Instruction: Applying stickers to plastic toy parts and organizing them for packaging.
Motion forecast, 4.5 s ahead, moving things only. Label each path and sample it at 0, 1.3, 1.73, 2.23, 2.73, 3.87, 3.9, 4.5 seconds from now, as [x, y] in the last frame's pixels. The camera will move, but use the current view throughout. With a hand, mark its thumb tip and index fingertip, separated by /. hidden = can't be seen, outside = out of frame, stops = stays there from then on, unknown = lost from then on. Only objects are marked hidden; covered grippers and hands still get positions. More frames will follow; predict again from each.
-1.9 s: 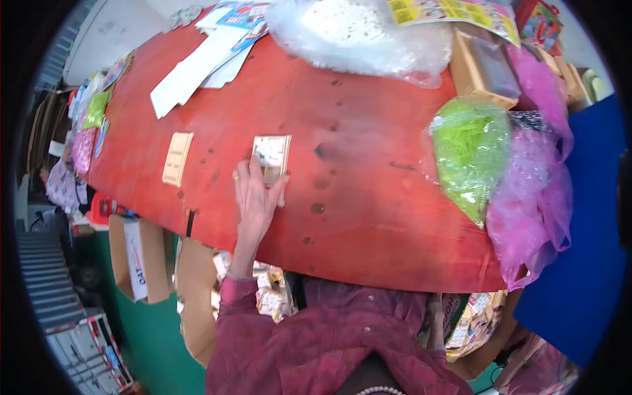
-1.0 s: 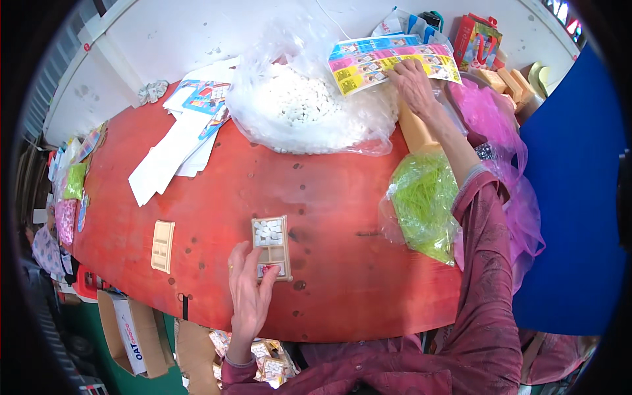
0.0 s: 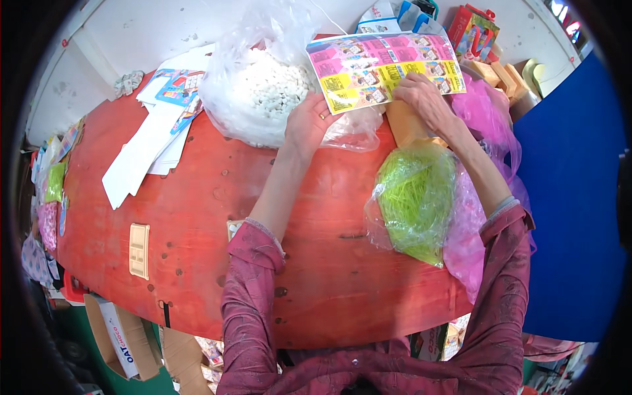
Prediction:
multicolored sticker sheet: [385, 69] [387, 69] [385, 68] [383, 69] [381, 65] [366, 21] [370, 17] [373, 174]
left hand: [313, 91]/[330, 88] [328, 101]/[334, 98] [334, 107]/[333, 101] [326, 104]/[332, 101] [323, 96]/[333, 93] [347, 79]/[348, 75] [346, 76]/[348, 72] [249, 138]/[274, 127]
right hand: [403, 100]/[401, 96] [362, 105]/[365, 100] [360, 108]/[361, 101] [356, 109]/[355, 102] [356, 107]/[354, 99] [423, 17]/[423, 15] [436, 7]/[437, 6] [413, 271]/[414, 267]

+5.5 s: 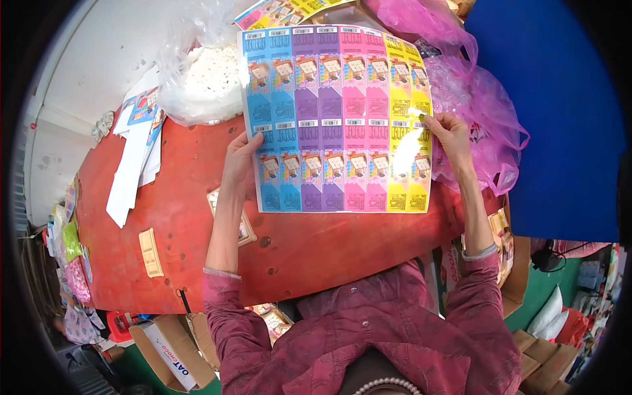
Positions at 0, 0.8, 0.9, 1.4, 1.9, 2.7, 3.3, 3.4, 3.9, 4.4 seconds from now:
multicolored sticker sheet: [338, 120] [348, 147] [351, 149] [335, 151] [346, 166] [342, 182] [357, 200] [356, 197] [369, 209] [364, 221]
left hand: [260, 134]/[269, 130] [234, 176]/[243, 168] [241, 182]/[240, 171] [236, 196]/[227, 181] [250, 186]/[244, 180] [304, 183]/[292, 152] [334, 185]/[329, 176] [334, 187]/[329, 179] [302, 207]/[298, 207] [289, 225]/[287, 225]
right hand: [429, 117]/[428, 124] [437, 133]/[439, 116] [436, 141]/[437, 115] [447, 152]/[445, 138] [390, 166]/[383, 135] [369, 164]/[357, 138] [373, 175]/[369, 163] [376, 175]/[373, 165] [403, 164]/[406, 161] [412, 164]/[411, 165]

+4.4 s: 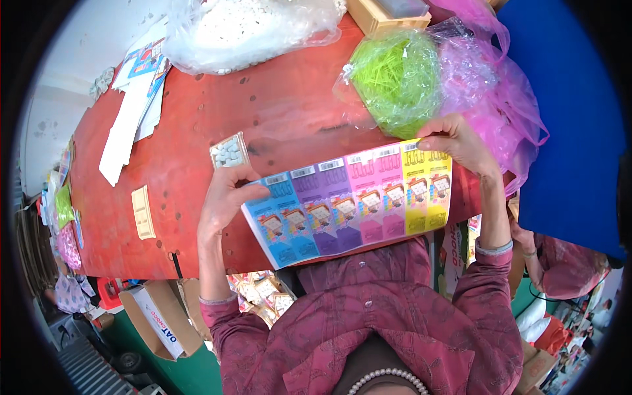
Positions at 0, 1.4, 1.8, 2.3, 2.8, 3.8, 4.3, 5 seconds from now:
multicolored sticker sheet: [353, 201] [360, 204] [354, 192] [341, 238] [336, 223] [369, 189] [358, 176] [374, 150]
left hand: [265, 192]/[263, 191] [336, 196]/[339, 197] [342, 204]/[342, 197] [345, 200]/[340, 178] [337, 183]/[331, 165] [311, 189]/[322, 185] [317, 181]/[330, 175] [332, 194]/[349, 184]
right hand: [420, 146]/[419, 146] [424, 125]/[423, 108] [349, 233]/[371, 135] [339, 232]/[330, 182] [338, 203]/[334, 187] [389, 137]/[381, 132] [368, 170]/[374, 142] [349, 196]/[348, 182]

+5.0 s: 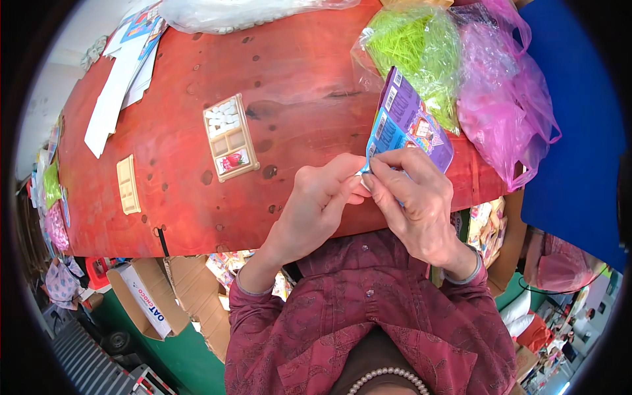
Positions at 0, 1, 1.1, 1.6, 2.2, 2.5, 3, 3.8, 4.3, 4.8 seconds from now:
beige toy tray filled with white pieces: [230, 137] [230, 137] [230, 137] [230, 137] [230, 137] [230, 137] [237, 112] [331, 149] stops
multicolored sticker sheet: [407, 133] [406, 130] [406, 129] [402, 84] [459, 19] [457, 42] stops
blue sticker strip: hidden hidden hidden [491, 138] [559, 174] [533, 171] [518, 174] [443, 182] [330, 205] [325, 193]
left hand: [354, 178]/[373, 168] [359, 169]/[370, 164] [359, 165]/[369, 162] [335, 135]/[353, 124] [394, 4]/[409, 5] [404, 55]/[412, 60] [251, 100]/[244, 85] [368, 221]/[337, 158] [321, 195]/[315, 161] [294, 177]/[281, 157]
right hand: [375, 182]/[375, 166] [379, 177]/[380, 165] [378, 173]/[381, 161] [521, 141]/[517, 124] [573, 205]/[575, 188] [566, 196]/[570, 176] [560, 185]/[562, 163] [487, 171]/[480, 174] [353, 230]/[360, 165] [364, 198]/[365, 194]

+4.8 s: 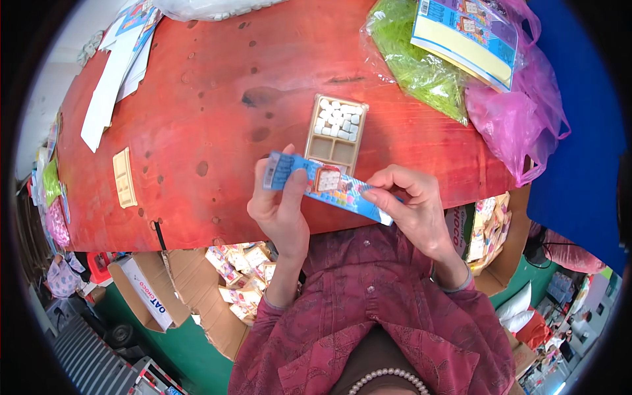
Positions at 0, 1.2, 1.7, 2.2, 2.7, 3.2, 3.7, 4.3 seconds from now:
beige toy tray filled with white pieces: [335, 140] [337, 141] [307, 186] [278, 228] [277, 230] [320, 173] [362, 159] [401, 253]
blue sticker strip: [329, 187] [331, 150] [301, 199] [278, 239] [277, 241] [311, 200] [335, 191] [350, 214]
left hand: [297, 170]/[283, 149] [303, 141]/[292, 130] [283, 199]/[257, 186] [265, 245]/[262, 236] [275, 255]/[258, 226] [310, 208]/[291, 196] [322, 189]/[317, 171] [347, 211]/[354, 209]
right hand: [370, 192]/[371, 188] [358, 148]/[370, 144] [329, 193]/[341, 181] [294, 225]/[306, 213] [298, 231]/[304, 205] [351, 184]/[350, 175] [375, 181]/[361, 162] [408, 233]/[387, 219]

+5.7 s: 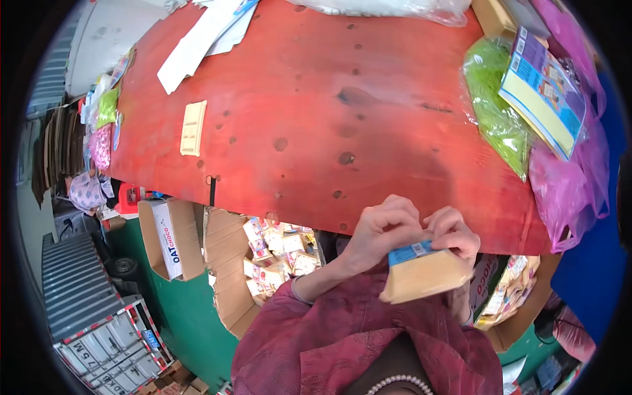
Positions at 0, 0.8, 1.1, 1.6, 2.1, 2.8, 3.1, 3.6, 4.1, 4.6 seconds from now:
beige toy tray filled with white pieces: [425, 272] [362, 226] [274, 260] hidden hidden hidden hidden hidden hidden hidden
blue sticker strip: [411, 252] [371, 240] [279, 264] hidden hidden hidden hidden hidden hidden hidden
empty beige toy tray: [193, 128] [193, 128] [193, 128] [193, 128] [225, 99] [390, 136] [390, 144] [404, 139] [417, 151] [415, 155]
left hand: [415, 235]/[412, 239] [356, 242]/[362, 228] [269, 265]/[270, 255] [221, 241]/[219, 239] [229, 118]/[220, 106] [384, 162]/[363, 120] [354, 148]/[383, 144] [367, 141]/[425, 145] [405, 170]/[413, 147] [385, 156]/[426, 160]
right hand: [427, 261]/[428, 248] [384, 242]/[382, 227] [385, 229]/[379, 220] [383, 224]/[379, 216] [381, 222]/[376, 214] [402, 150]/[396, 146] [408, 153]/[402, 147] [394, 190]/[401, 175] [413, 196]/[410, 191] [410, 199]/[412, 192]

